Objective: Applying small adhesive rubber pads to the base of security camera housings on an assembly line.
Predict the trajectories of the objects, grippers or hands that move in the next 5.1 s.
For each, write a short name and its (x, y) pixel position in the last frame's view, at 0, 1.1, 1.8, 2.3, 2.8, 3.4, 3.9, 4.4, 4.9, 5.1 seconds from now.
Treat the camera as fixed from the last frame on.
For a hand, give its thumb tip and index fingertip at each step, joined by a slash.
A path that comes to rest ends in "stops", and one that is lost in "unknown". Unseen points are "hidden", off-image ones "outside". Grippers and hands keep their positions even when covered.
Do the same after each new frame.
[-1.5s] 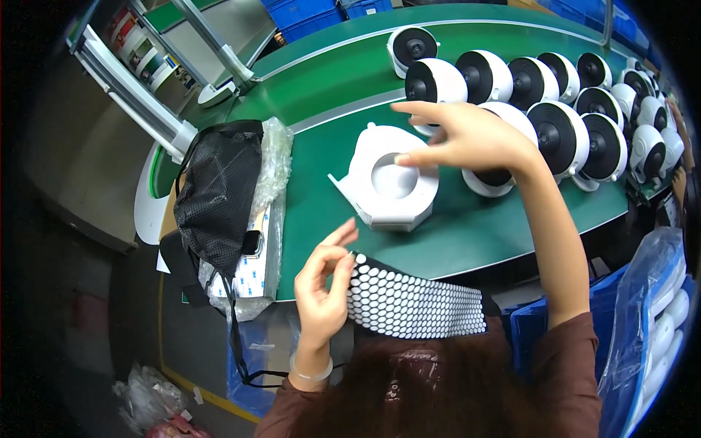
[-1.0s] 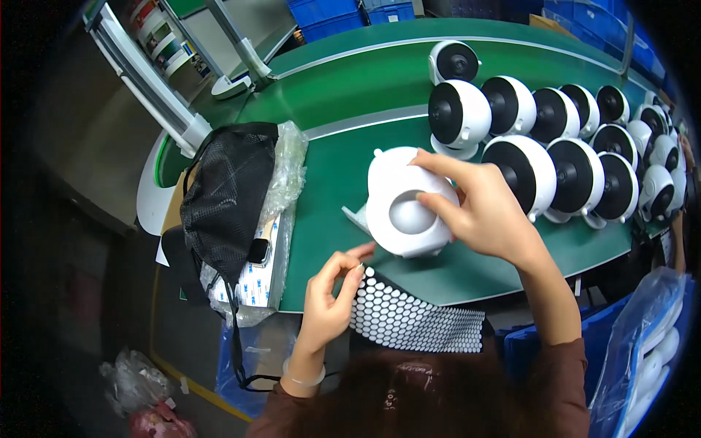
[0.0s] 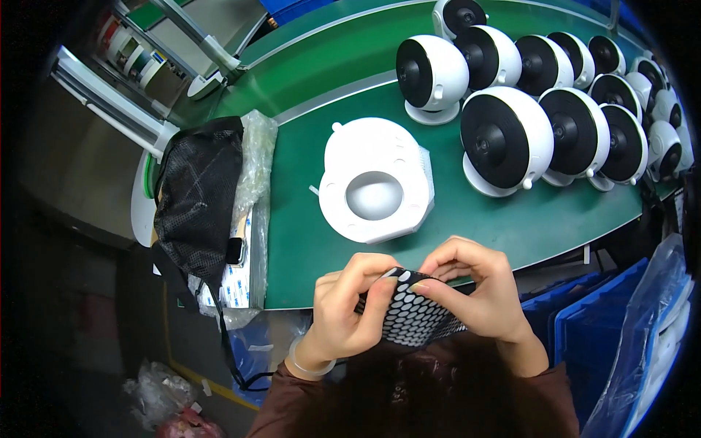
black sheet of adhesive pads with white dots: (414, 312) (411, 315) (380, 293) (376, 293) (369, 314) (410, 308) (415, 310) stops
small black rubber pad: hidden (396, 277) (366, 231) (367, 231) (354, 232) stops
left hand: (390, 277)/(391, 266) (379, 273)/(379, 271) (365, 247)/(365, 237) (368, 247)/(368, 239) (349, 280)/(349, 272) (389, 277)/(388, 269) (393, 272)/(391, 266) stops
right hand: (416, 289)/(420, 271) (407, 282)/(415, 272) (385, 232)/(385, 228) (388, 232)/(385, 222) (391, 297)/(392, 279) (419, 279)/(425, 269) (424, 277)/(431, 273) (422, 277)/(434, 266) (422, 275)/(429, 268) (419, 278)/(427, 265)

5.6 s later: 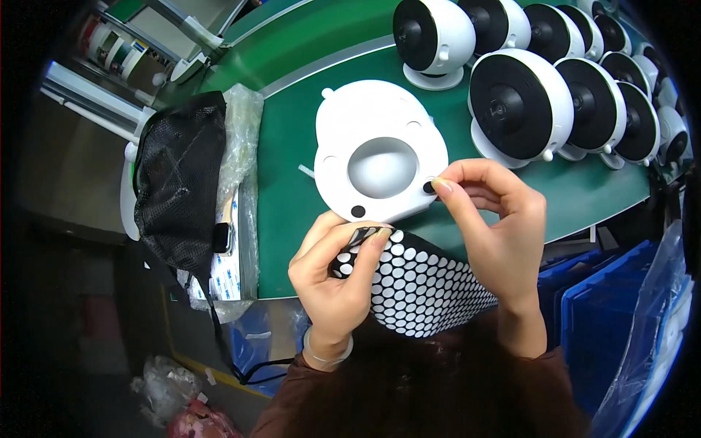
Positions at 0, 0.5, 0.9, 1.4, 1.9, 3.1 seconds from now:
black sheet of adhesive pads with white dots: (416, 285) (410, 279) (408, 286) (404, 304) (420, 298) (399, 285)
white round security camera: (379, 153) (376, 154) (375, 156) (358, 156) stops
small black rubber pad: (429, 187) (427, 183) (426, 186) (404, 189) stops
small black rubber pad: hidden hidden hidden hidden (422, 266) (405, 140)
left hand: (379, 235)/(376, 222) (375, 237)/(371, 223) (372, 243)/(367, 229) (390, 269)/(385, 255) (401, 260)/(395, 251) (362, 230)/(351, 216)
right hand: (442, 181)/(443, 177) (437, 182)/(441, 173) (440, 179)/(455, 163) (421, 280)/(417, 256) (432, 271)/(439, 258) (419, 133)/(420, 127)

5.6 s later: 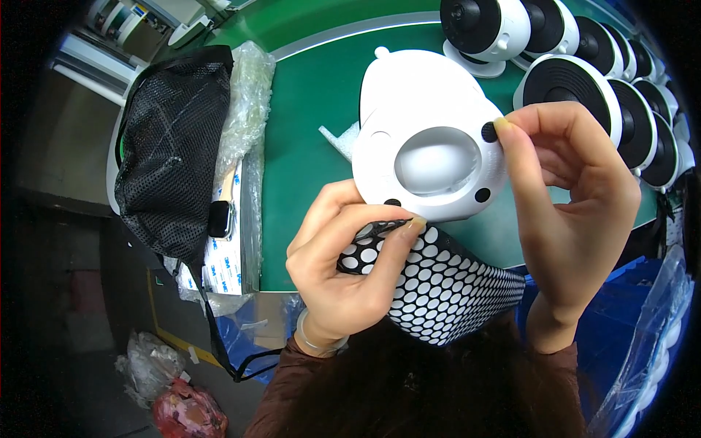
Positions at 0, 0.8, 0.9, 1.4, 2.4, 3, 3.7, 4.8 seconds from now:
black sheet of adhesive pads with white dots: (440, 287) (415, 326) (415, 310) (444, 317) (422, 295) (438, 294) (440, 293) (404, 305)
white round security camera: (427, 137) (423, 139) (423, 139) (423, 139) (426, 141) (432, 133) (431, 132) outside
small black rubber pad: (490, 132) (472, 127) (472, 127) (472, 127) (472, 127) hidden hidden hidden
small black rubber pad: hidden hidden hidden (457, 273) (457, 208) (403, 143) (406, 144) hidden
left hand: (407, 226)/(402, 208) (399, 287)/(396, 273) (418, 280)/(411, 262) (427, 260)/(421, 251) (385, 220)/(375, 206) (420, 213)/(408, 201) (419, 214)/(411, 202) (365, 240)/(368, 235)
right hand: (509, 124)/(510, 117) (447, 304)/(447, 277) (446, 293)/(446, 276) (466, 277)/(480, 269) (497, 202)/(505, 186) (440, 135)/(444, 127) (436, 139)/(440, 127) outside

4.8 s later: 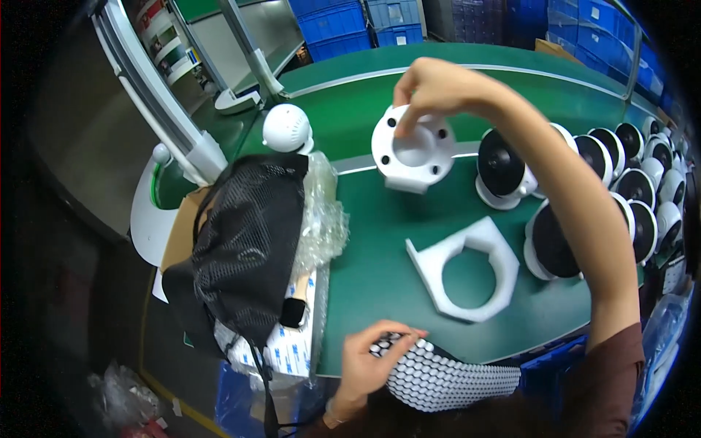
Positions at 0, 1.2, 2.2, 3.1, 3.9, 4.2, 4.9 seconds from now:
black sheet of adhesive pads with white dots: (438, 379) (430, 372) (409, 371) (451, 369) (450, 385) (473, 370) (481, 390)
white round security camera: (414, 145) (409, 100) (409, 100) (409, 100) (409, 100) (409, 100) hidden
white round security camera: (287, 129) (287, 129) (358, 111) (477, 255) (479, 265) stops
left hand: (411, 334)/(413, 331) (421, 336)/(423, 329) (411, 350)/(413, 343) (447, 317)/(442, 308) (440, 348)/(438, 340) (457, 364)/(475, 340) (473, 371)/(478, 368)
right hand: (407, 136)/(405, 120) (332, 364)/(309, 328) (352, 147)/(354, 90) (473, 216)/(459, 211) (465, 373)/(465, 355) (470, 366)/(481, 353) (497, 370)/(508, 364)

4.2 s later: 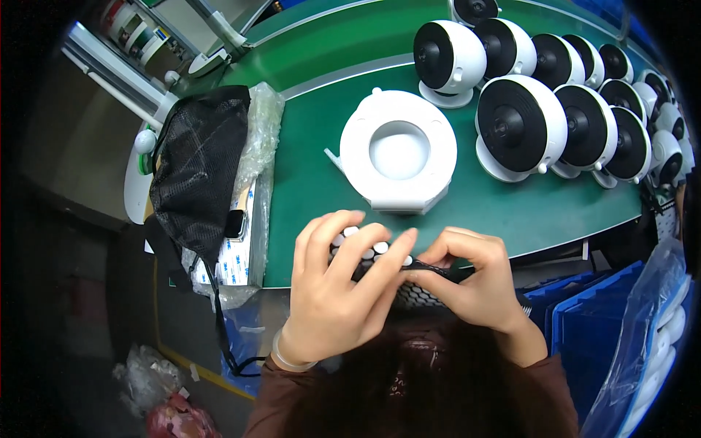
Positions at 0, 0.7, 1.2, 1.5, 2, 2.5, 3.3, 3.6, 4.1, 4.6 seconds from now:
black sheet of adhesive pads with white dots: (411, 283) (413, 306) (402, 305) (422, 289) (417, 286) (391, 294) (412, 293) (411, 296) (411, 294) (414, 281)
small black rubber pad: hidden hidden (411, 266) (393, 193) (381, 183) (362, 179) stops
small black rubber pad: hidden hidden hidden hidden hidden hidden hidden (417, 267) (418, 261) (432, 233)
left hand: (389, 273)/(402, 240) (405, 282)/(406, 276) (392, 267)/(393, 260) (392, 232)/(391, 226) (399, 233)/(401, 219) (361, 265)/(363, 255) (395, 267)/(397, 258) (400, 267)/(397, 258) (399, 256)/(397, 251) (382, 240)/(376, 235)
right hand: (411, 279)/(424, 263) (436, 283)/(443, 273) (429, 268)/(431, 257) (414, 190)/(413, 182) (397, 178)/(399, 174) (416, 269)/(409, 248) (435, 270)/(441, 260) (432, 271)/(438, 261) (430, 263)/(439, 256) (461, 256)/(461, 247)

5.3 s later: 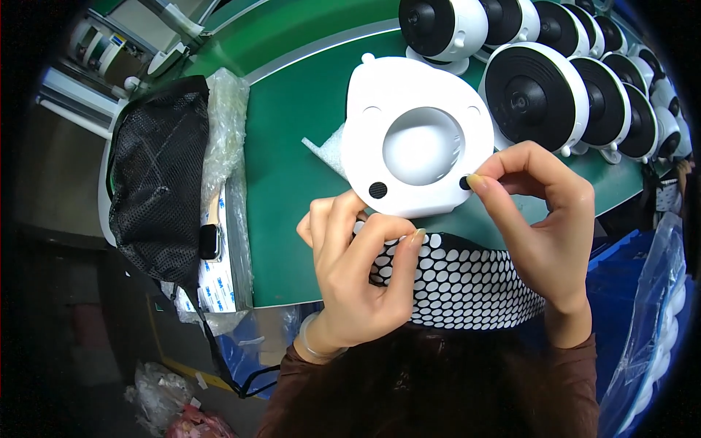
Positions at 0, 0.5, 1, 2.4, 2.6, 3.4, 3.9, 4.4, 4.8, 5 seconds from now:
black sheet of adhesive pads with white dots: (460, 287) (431, 309) (449, 299) (437, 285) (466, 281) (459, 277) stops
white round security camera: (417, 137) (397, 137) (397, 137) (397, 137) (403, 137) (411, 139) stops
small black rubber pad: (466, 183) (448, 179) stops
small black rubber pad: hidden hidden hidden (448, 253) (473, 115) (468, 120) stops
left hand: (411, 239)/(407, 232) (386, 285)/(389, 278) (413, 275)/(417, 276) (387, 253)/(385, 251) (392, 242)/(388, 239) (397, 242)/(389, 237) (398, 241)/(392, 233) (399, 240)/(391, 235) stops
right hand: (477, 182)/(485, 177) (443, 292)/(441, 269) (452, 283)/(461, 272) (469, 249)/(473, 241) (494, 109)/(492, 108) (482, 110)/(482, 112) (483, 109)/(483, 110) (484, 113)/(483, 115) (478, 111)/(490, 103) (469, 109)/(457, 94)

